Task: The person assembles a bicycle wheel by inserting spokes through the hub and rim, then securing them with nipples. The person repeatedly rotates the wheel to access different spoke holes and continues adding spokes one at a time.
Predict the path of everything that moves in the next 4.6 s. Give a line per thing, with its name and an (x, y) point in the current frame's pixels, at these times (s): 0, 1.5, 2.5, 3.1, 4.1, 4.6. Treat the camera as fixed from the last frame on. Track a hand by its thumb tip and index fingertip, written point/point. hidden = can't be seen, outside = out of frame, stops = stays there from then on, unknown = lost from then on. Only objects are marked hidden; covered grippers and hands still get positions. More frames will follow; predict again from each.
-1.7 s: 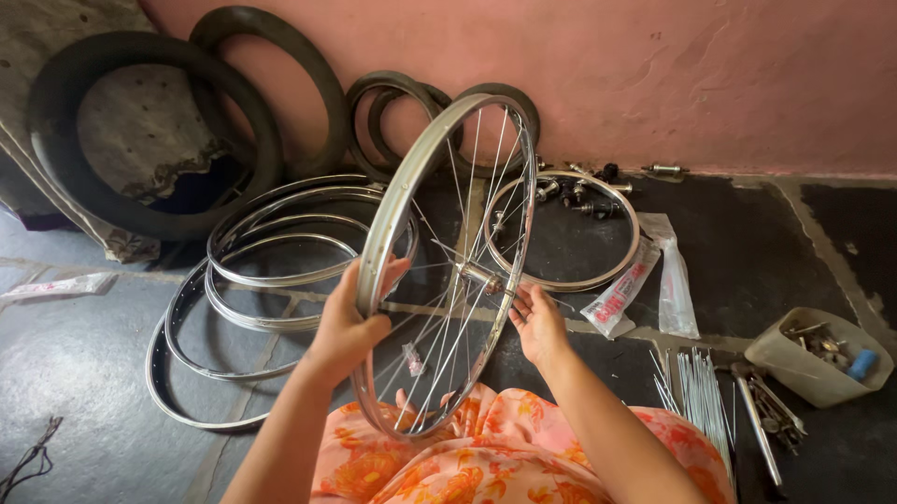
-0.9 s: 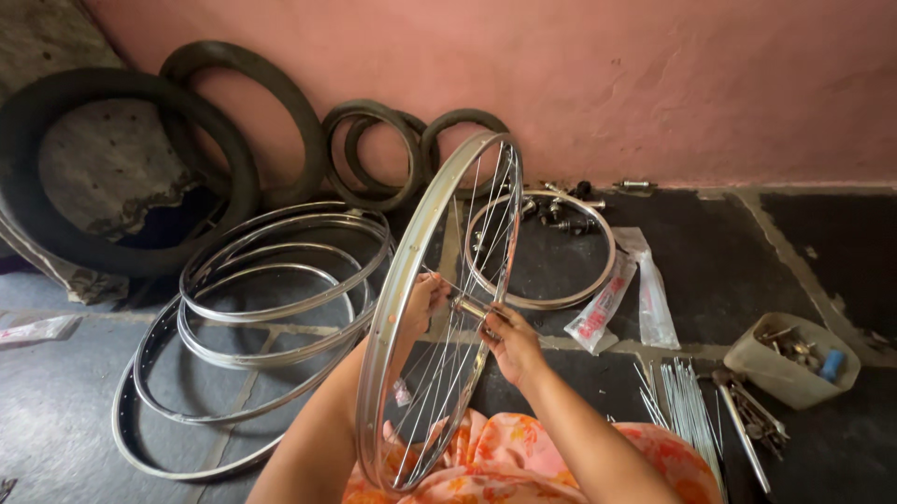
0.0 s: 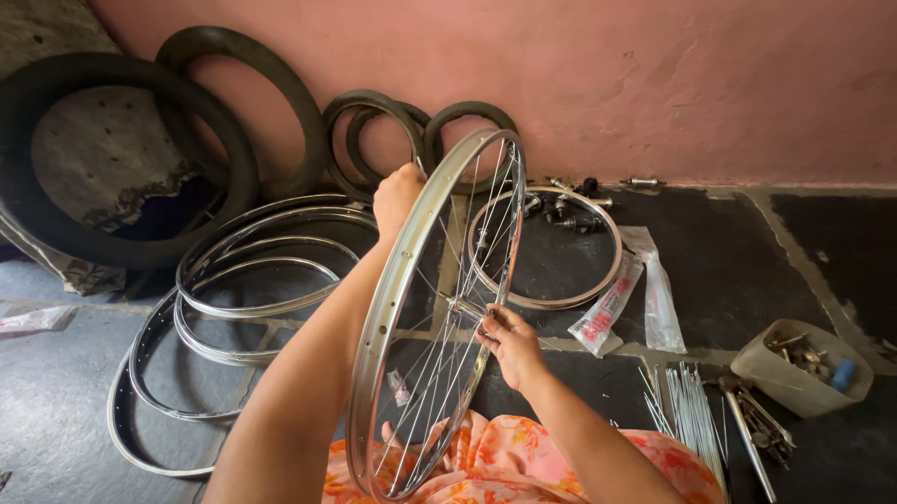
partly laced bicycle wheel: (443, 311) (461, 298) (467, 295) (436, 300) (466, 290) (494, 310)
left hand: (442, 176)/(422, 187) (420, 341)/(406, 263) (440, 364)/(453, 287) (400, 388)/(405, 293) (477, 356)/(471, 279) (504, 359)/(547, 335)
right hand: (487, 318)/(487, 303) (499, 300)/(493, 298) (504, 301)/(500, 294) (610, 386)/(602, 377) (557, 381)/(550, 381) (541, 486)/(541, 475)

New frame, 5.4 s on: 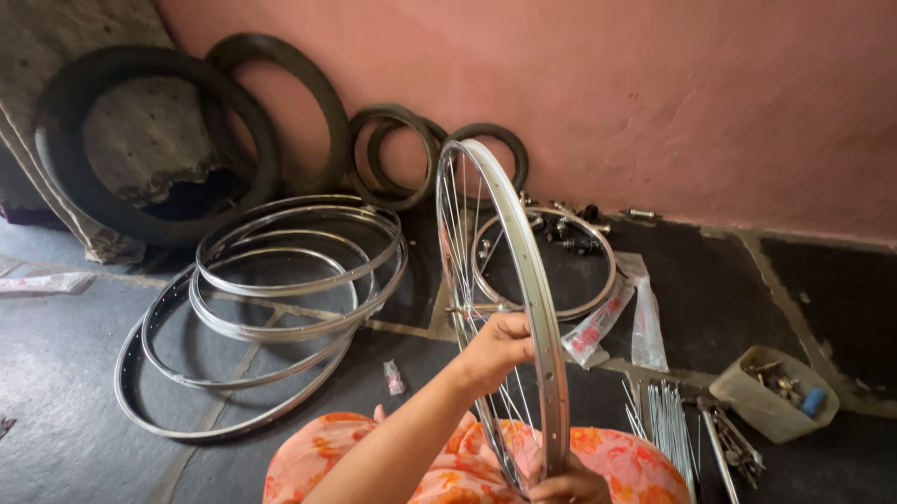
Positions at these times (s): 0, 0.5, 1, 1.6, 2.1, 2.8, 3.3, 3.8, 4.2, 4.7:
small spoke nipple: hidden (568, 356) (543, 335) (547, 340) (536, 347) hidden hidden hidden hidden hidden
left hand: (540, 346)/(550, 344) (539, 342)/(544, 339) (540, 340)/(543, 337) (541, 340)/(547, 338) (537, 346)/(546, 338) (537, 373)/(551, 366) (540, 384)/(555, 375) (540, 383)/(553, 381) stops
right hand: outside/(534, 495) (581, 375)/(582, 360) (557, 351)/(549, 333) (554, 349)/(553, 337) (545, 365)/(537, 348) (567, 418)/(590, 374) (566, 427)/(586, 391) (566, 428)/(582, 396) stops

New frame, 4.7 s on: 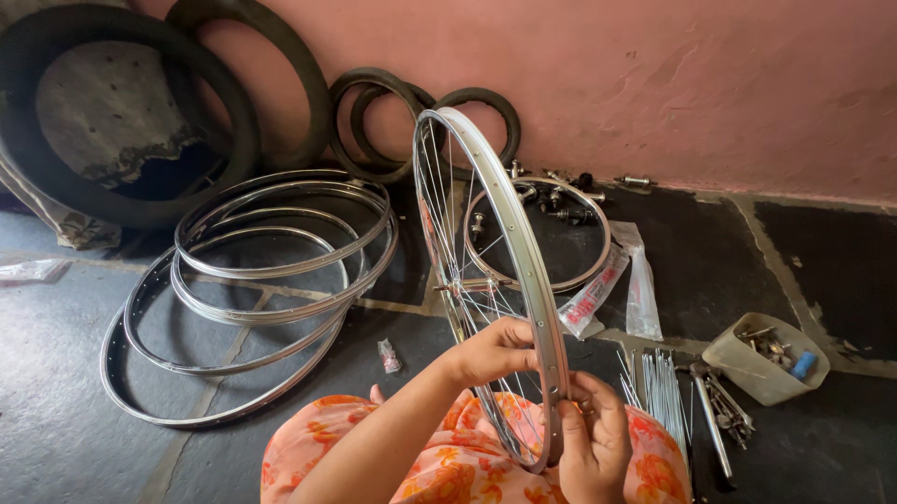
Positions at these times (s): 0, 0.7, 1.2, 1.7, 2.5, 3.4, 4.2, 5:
partly laced bicycle wheel: (488, 288) (437, 275) (436, 268) (442, 250) (407, 247) (415, 248) (413, 250) (443, 261)
thin metal spoke: hidden hidden hidden hidden (550, 332) (580, 281) (504, 291) (446, 263)
left hand: (543, 362)/(557, 361) (435, 350)/(432, 309) (387, 383)/(356, 348) (365, 286)/(351, 238) (308, 282)/(292, 226) (320, 294)/(309, 235) (318, 299)/(309, 240) (391, 345)/(371, 294)
right hand: (566, 405)/(578, 376) (517, 376)/(510, 361) (666, 454)/(684, 457) (683, 435)/(700, 444) (585, 363)/(580, 351) (580, 278)/(584, 277) (524, 294)/(526, 293) (474, 264)/(479, 265)

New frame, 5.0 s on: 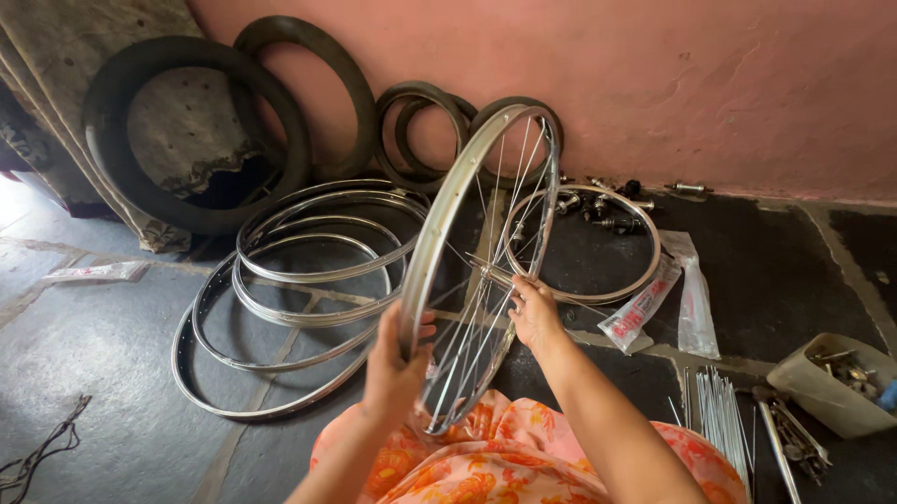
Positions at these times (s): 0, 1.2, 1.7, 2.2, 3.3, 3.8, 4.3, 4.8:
partly laced bicycle wheel: (481, 269) (470, 298) (465, 299) (462, 298) (459, 294) (469, 291) stops
thin metal spoke: (484, 270) (420, 267) (453, 239) (462, 245) hidden hidden hidden hidden
left hand: (428, 350)/(410, 300) (378, 240)/(385, 238) (471, 187)/(430, 198) (450, 181)/(459, 177) (455, 374)/(438, 328) (449, 389)/(469, 330) (432, 393)/(453, 329) (432, 403)/(456, 336)
right hand: (512, 272)/(517, 273) (509, 297)/(514, 283) (497, 294)/(501, 279) (497, 295)/(501, 281) (504, 299)/(496, 290) (595, 306)/(584, 285) (634, 427)/(628, 421) (628, 392)/(622, 388)

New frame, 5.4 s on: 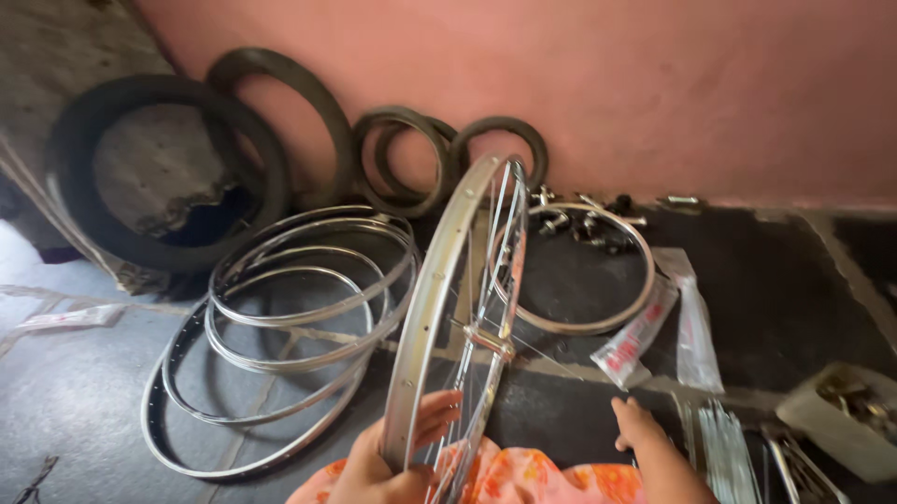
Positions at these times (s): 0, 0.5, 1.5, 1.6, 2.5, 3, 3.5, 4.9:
partly laced bicycle wheel: (457, 336) (468, 335) (517, 338) (519, 341) (508, 351) (490, 356) (495, 352) (501, 348)
small spoke nipple: hidden hidden hidden hidden (624, 467) (591, 457) (581, 445) hidden
left hand: (417, 473)/(446, 398) (429, 477)/(452, 402) (549, 425)/(584, 408) (560, 429)/(583, 426) (567, 437)/(572, 438) (567, 439)/(575, 437) (578, 436)/(590, 429) (584, 434)/(585, 453)
right hand: (616, 447)/(607, 401) (617, 423)/(609, 421) outside outside (641, 483)/(638, 463) (608, 476)/(604, 458) (598, 468)/(590, 451) (608, 490)/(617, 451)

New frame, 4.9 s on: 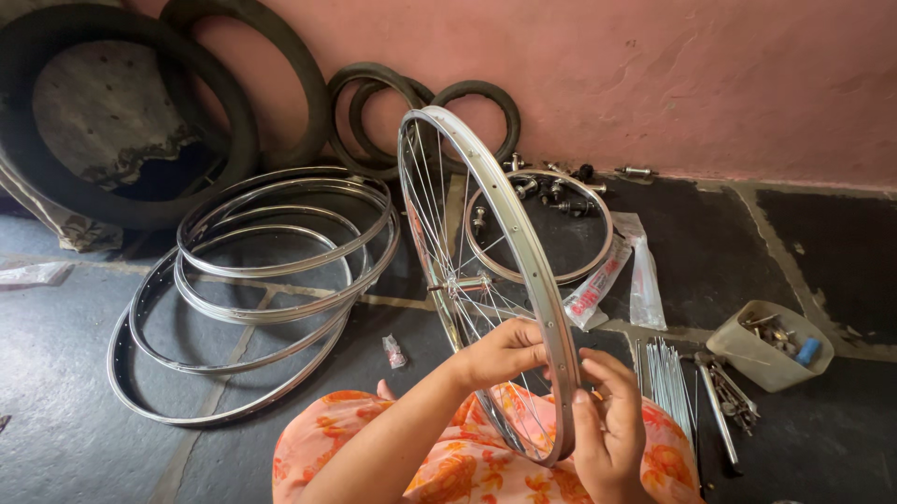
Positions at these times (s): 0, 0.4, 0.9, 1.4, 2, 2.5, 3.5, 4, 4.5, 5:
partly laced bicycle wheel: (486, 286) (487, 286) (487, 285) (488, 283) (504, 284) (503, 283) (505, 283) (483, 275) (439, 273) (478, 279)
left hand: (558, 356)/(559, 372) (557, 357)/(561, 370) (554, 359)/(565, 361) (542, 344)/(546, 346) (551, 344)/(555, 344) (554, 350)/(563, 341) (562, 353)/(571, 360) (497, 337)/(496, 302) (381, 379)/(381, 331) (391, 420)/(396, 379)
right hand: (579, 396)/(588, 363) (587, 401)/(605, 364) (579, 397)/(590, 362) (571, 382)/(569, 359) (581, 375)/(572, 359) (580, 381)/(574, 357) (589, 409)/(590, 375) (517, 398)/(502, 368) (583, 371)/(582, 345) (672, 428)/(685, 430)

